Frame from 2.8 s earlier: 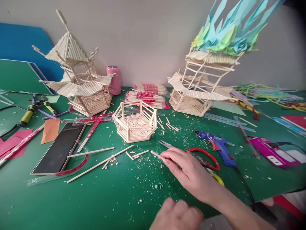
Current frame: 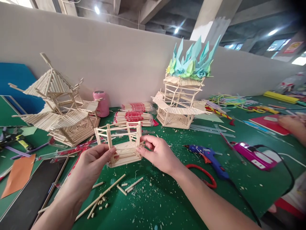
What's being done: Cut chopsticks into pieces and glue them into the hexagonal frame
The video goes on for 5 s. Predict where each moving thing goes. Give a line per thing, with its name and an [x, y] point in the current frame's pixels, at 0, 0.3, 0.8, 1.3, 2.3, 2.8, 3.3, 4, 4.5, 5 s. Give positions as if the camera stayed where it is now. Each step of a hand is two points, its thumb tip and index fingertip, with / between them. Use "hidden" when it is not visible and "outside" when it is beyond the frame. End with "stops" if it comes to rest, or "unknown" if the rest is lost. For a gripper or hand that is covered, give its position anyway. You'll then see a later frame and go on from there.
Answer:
hexagonal chopstick frame: [120, 144] [120, 144] [119, 144] [119, 143] [116, 146] [116, 148] [116, 147] [114, 148] [115, 147] [119, 147]
short chopstick piece: [126, 148] [126, 148] [126, 147] [123, 147] [121, 148] stops
left hand: [118, 147]/[117, 155] [118, 148]/[117, 155] [117, 149]/[117, 153] [118, 146]/[116, 152] [114, 145]/[114, 155] [113, 142]/[118, 150] [114, 143]/[118, 150] [117, 146]/[115, 156] [118, 149]/[114, 158] [115, 147]/[114, 153]
right hand: [138, 148]/[137, 143] [135, 149]/[132, 147] [135, 147]/[133, 147] [157, 132]/[153, 133] [128, 145]/[124, 150] [127, 145]/[123, 149] [128, 147]/[124, 150] [127, 146]/[123, 152] [126, 147]/[121, 151] [151, 137]/[147, 132]

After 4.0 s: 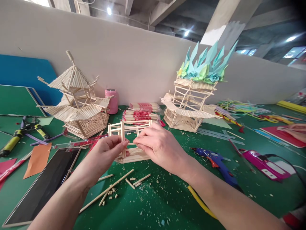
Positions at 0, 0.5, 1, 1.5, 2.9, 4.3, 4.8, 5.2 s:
short chopstick piece: [133, 144] [134, 145] [133, 143] [133, 143] [135, 145] [131, 145] [137, 146] [141, 156]
left hand: [133, 140]/[130, 150] [133, 143]/[128, 151] [130, 142]/[126, 148] [127, 142]/[126, 145] [129, 144]/[126, 151] [126, 146]/[121, 151] [131, 147]/[128, 151] [136, 154]/[132, 156]
right hand: [140, 141]/[136, 147] [139, 143]/[134, 146] [164, 135]/[159, 130] [144, 143]/[144, 141] [145, 144]/[143, 145] [166, 146]/[163, 148] [150, 145]/[145, 147] [156, 153]/[153, 157]

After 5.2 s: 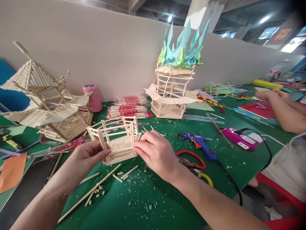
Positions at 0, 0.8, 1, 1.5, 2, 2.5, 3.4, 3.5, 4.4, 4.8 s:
hexagonal chopstick frame: [115, 141] [122, 143] stops
short chopstick piece: [122, 149] [146, 200] [152, 198] [146, 179] [139, 176] [136, 184] [137, 187] [138, 189] hidden hidden
red and yellow handled scissors: [184, 164] [184, 164] [184, 164] [180, 161] [173, 182] [165, 185] [166, 191] [167, 193] [170, 215] [168, 211]
left hand: [115, 148]/[114, 152] [147, 202]/[151, 217] [152, 198]/[156, 214] [148, 176]/[154, 190] [139, 175]/[145, 181] [140, 184]/[148, 185] [141, 187]/[151, 192] [140, 191]/[151, 195] [141, 210]/[157, 220] [139, 202]/[148, 210]
right hand: [136, 144]/[134, 149] [161, 184]/[157, 184] [198, 171]/[189, 159] [197, 174]/[189, 163] [188, 210]/[178, 180] [181, 219]/[172, 183] [179, 225]/[174, 196] [180, 228]/[175, 197] outside/[174, 215] outside/[173, 211]

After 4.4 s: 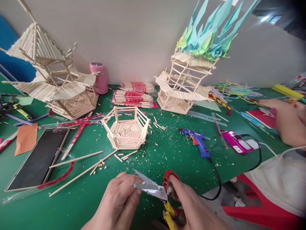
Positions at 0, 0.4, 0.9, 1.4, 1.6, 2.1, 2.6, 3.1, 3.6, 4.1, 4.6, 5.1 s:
red and yellow handled scissors: [165, 196] [165, 192] [166, 198] [166, 185] [165, 186] [163, 187] [164, 195] [171, 187] [165, 192] [163, 194] [164, 197] [162, 200]
left hand: [139, 187]/[152, 196] [138, 180]/[145, 188] [144, 181]/[150, 196] [135, 173]/[142, 174] [136, 176]/[143, 173] [136, 176]/[143, 179] [132, 179]/[139, 188] [135, 177]/[141, 180] [135, 180]/[143, 178] [134, 178]/[140, 183] [133, 179]/[138, 180] [133, 181]/[137, 191]
right hand: [171, 215]/[164, 193] [169, 211]/[163, 190] [167, 209]/[169, 195] [166, 203]/[168, 184] [164, 206]/[167, 186] [162, 206]/[165, 187] [163, 209]/[165, 194] [164, 199]/[170, 188] [163, 209]/[167, 192] [160, 211]/[164, 193] [160, 213]/[163, 199] [161, 216]/[159, 200]

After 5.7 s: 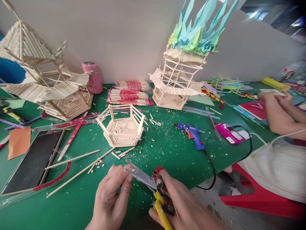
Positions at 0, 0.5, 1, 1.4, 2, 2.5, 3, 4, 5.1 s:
short chopstick piece: hidden hidden [132, 171] [131, 171] [130, 170] [128, 169] [129, 161] [127, 157] [127, 156]
red and yellow handled scissors: [157, 188] [157, 190] [163, 182] [162, 185] [164, 192] [173, 172] [169, 156] [166, 157] [166, 157]
blue hot glue gun: [193, 132] [193, 132] [193, 132] [193, 132] [193, 132] [193, 132] [193, 132] [193, 132] [178, 144]
left hand: [130, 177]/[136, 176] [129, 176]/[135, 179] [132, 176]/[137, 176] [132, 177]/[137, 182] [132, 180]/[135, 193] [128, 171]/[133, 172] [131, 161]/[132, 167] [129, 156]/[130, 158] [132, 161]/[131, 158]
right hand: [156, 208]/[155, 190] [156, 206]/[155, 193] [161, 199]/[163, 184] [160, 203]/[163, 187] [161, 208]/[169, 195] [171, 179]/[177, 174] [175, 153]/[171, 146] [176, 141]/[174, 138] [186, 152]/[178, 154]

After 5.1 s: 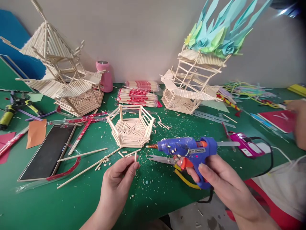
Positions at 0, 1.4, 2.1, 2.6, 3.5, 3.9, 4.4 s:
short chopstick piece: [135, 158] [134, 160] [136, 164] [123, 153] [124, 154] [125, 153] [130, 158]
blue hot glue gun: [190, 152] [181, 159] [185, 151] [181, 162] [179, 162] [179, 163] [204, 143]
left hand: [140, 165]/[139, 161] [134, 164]/[137, 165] [135, 160]/[137, 168] [123, 151]/[122, 153] [123, 152]/[123, 152] [124, 151]/[124, 153] [130, 155]/[130, 156]
right hand: [199, 163]/[190, 163] [188, 173]/[186, 174] [192, 161]/[186, 164] [187, 174]/[179, 173] [186, 173]/[178, 174] [188, 173]/[177, 171] [204, 147]/[204, 148]

